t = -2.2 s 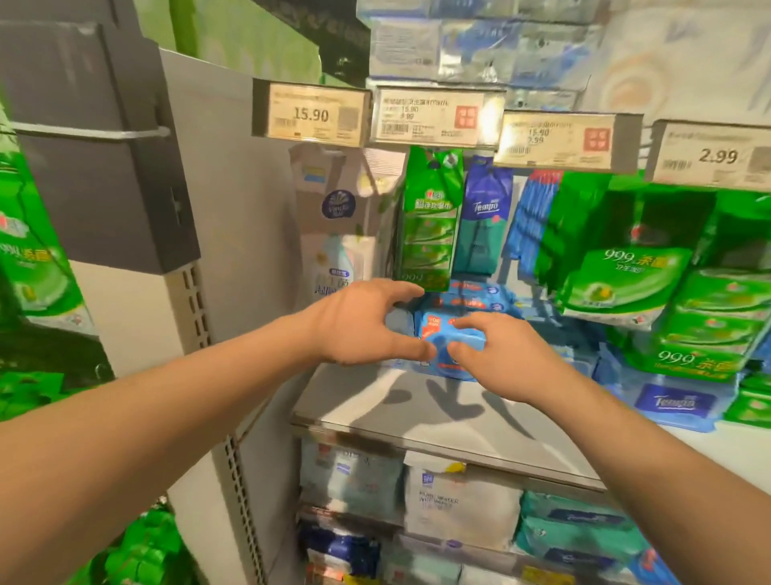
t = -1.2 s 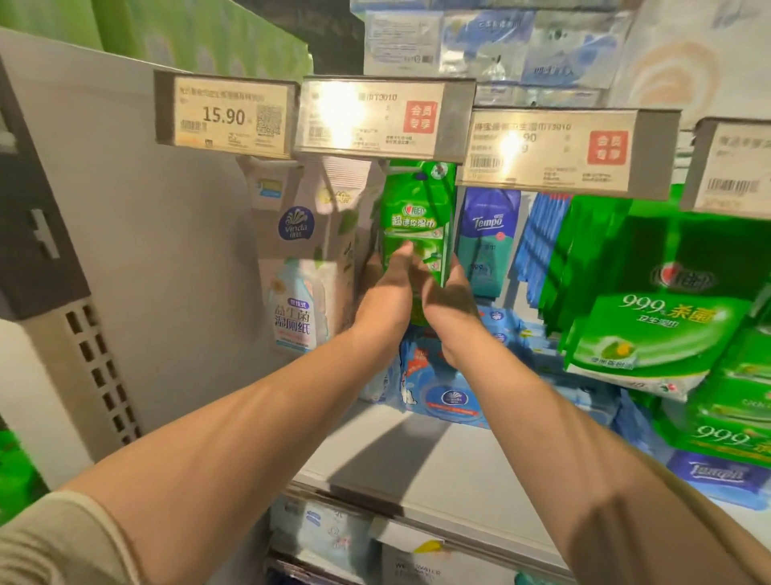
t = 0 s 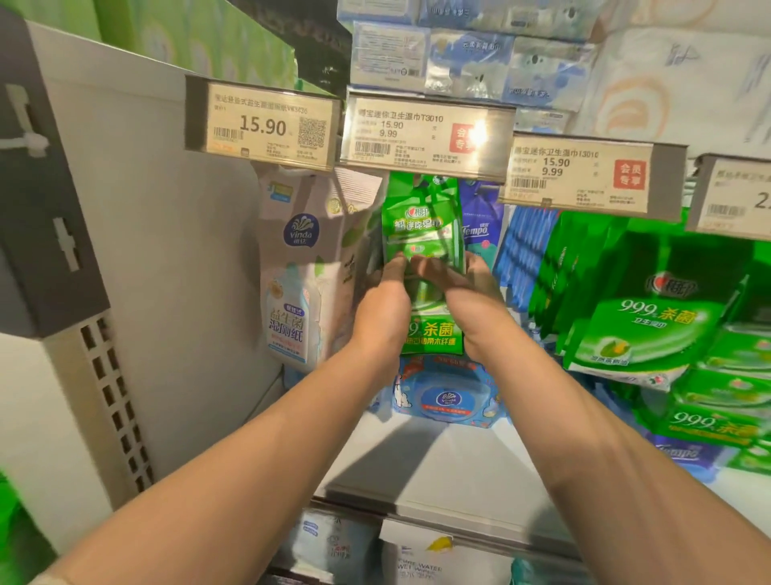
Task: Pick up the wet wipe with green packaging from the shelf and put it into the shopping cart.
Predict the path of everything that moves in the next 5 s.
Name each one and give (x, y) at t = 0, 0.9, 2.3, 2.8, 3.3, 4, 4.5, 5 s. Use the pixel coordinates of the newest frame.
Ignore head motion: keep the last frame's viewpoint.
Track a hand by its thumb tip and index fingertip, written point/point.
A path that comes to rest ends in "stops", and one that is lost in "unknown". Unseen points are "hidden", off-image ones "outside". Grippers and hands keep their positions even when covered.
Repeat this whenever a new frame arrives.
green mini wet wipe multipacks: (425, 263) (493, 361) hidden hidden outside outside outside outside
left hand: (400, 250)/(412, 271) (483, 346)/(391, 290) unknown
right hand: (406, 257)/(437, 252) (460, 380)/(450, 302) unknown

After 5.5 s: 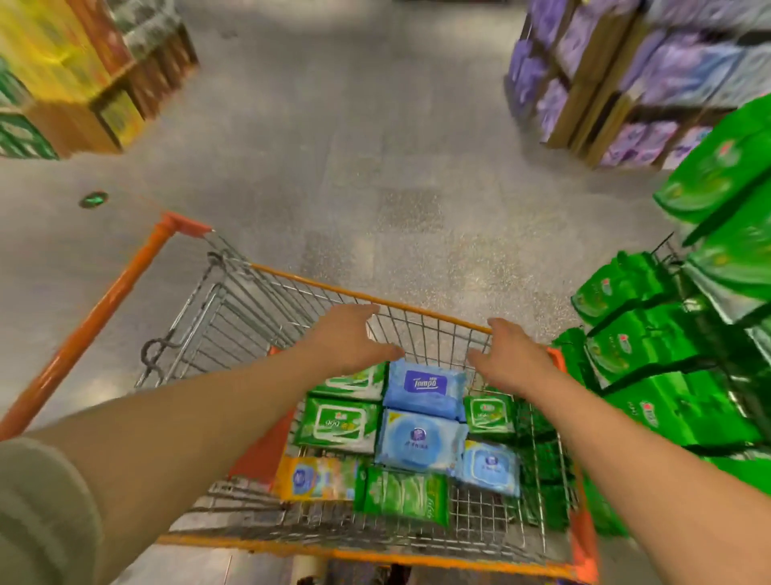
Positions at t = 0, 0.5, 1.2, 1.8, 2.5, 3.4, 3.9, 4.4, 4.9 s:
left hand: (404, 349)/(375, 302) (415, 259)/(410, 160) unknown
right hand: (470, 350)/(491, 326) (530, 267)/(596, 197) unknown

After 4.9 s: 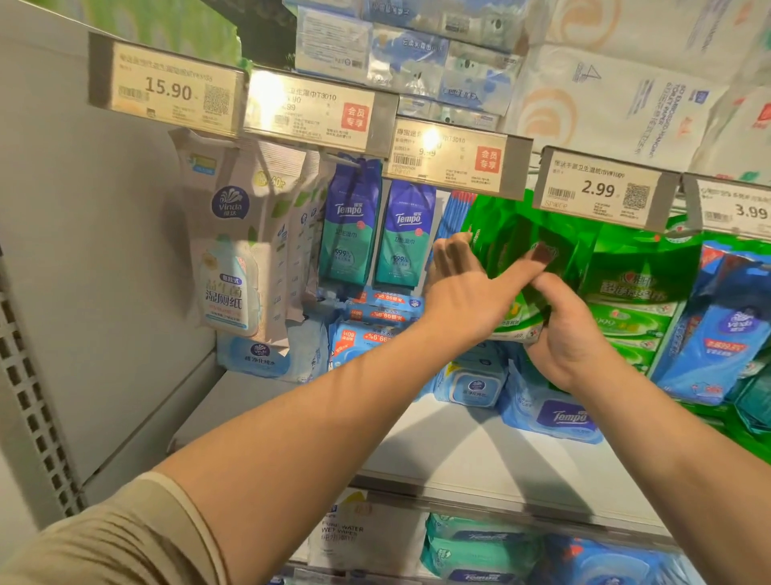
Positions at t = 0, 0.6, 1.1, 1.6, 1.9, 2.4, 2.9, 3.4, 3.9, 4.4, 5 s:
bunch of flat green wet wipe packs: (520, 268) (581, 271) (592, 326) (129, 575) hidden hidden outside outside outside outside outside
left hand: (548, 256)/(468, 236) (650, 283)/(524, 215) (701, 375)/(489, 235) (159, 573)/(133, 517) unknown
right hand: (520, 272)/(503, 264) (579, 293)/(543, 261) (648, 331)/(530, 292) (227, 491)/(152, 483) outside unknown

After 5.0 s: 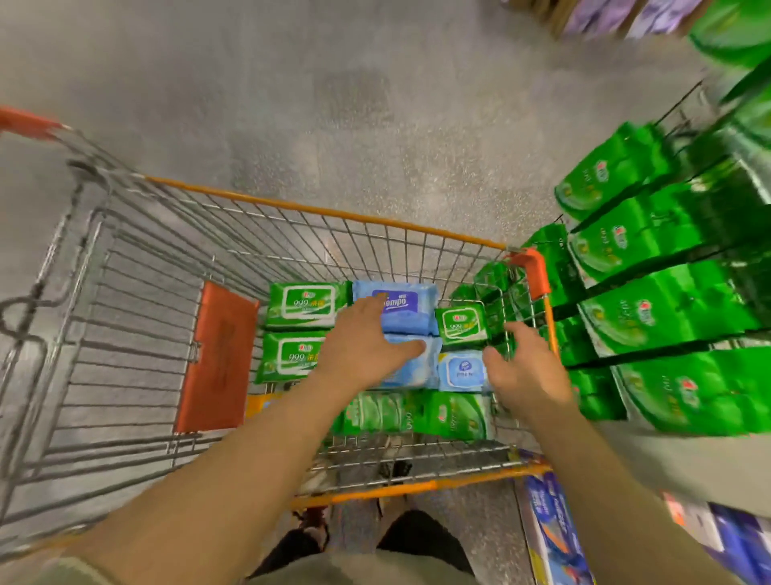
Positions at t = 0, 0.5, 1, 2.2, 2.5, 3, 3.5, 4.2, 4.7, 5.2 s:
left hand: (421, 342)/(382, 292) (502, 436)/(486, 280) outside unknown
right hand: (485, 349)/(506, 327) (586, 416)/(642, 365) outside unknown

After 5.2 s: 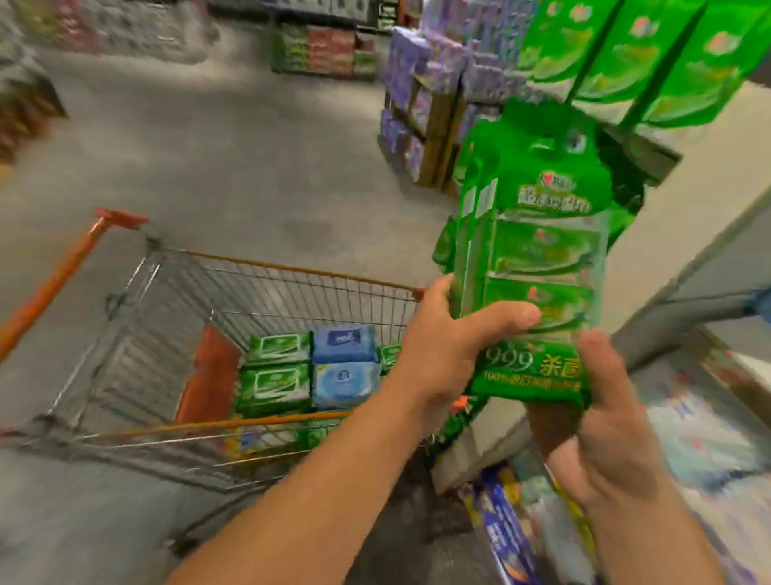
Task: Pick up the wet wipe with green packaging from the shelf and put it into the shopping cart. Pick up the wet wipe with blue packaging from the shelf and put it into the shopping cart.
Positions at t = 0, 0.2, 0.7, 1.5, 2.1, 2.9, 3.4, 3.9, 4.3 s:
green mini wet wipe multipacks: (536, 253) (403, 224) (329, 297) (281, 432) (269, 439) (271, 436) (271, 436) (271, 436) hidden
left hand: (534, 330)/(503, 289) (411, 281)/(386, 260) (264, 249)/(253, 264) (272, 400)/(256, 417) (252, 411)/(234, 422) (236, 275)/(212, 243) (301, 252)/(305, 196) (534, 343)/(555, 240) outside
right hand: (579, 326)/(526, 293) (414, 296)/(393, 272) (343, 306)/(344, 308) (287, 412)/(293, 406) (273, 404)/(293, 409) (283, 271)/(300, 254) (344, 256)/(376, 243) (635, 372)/(704, 335) outside

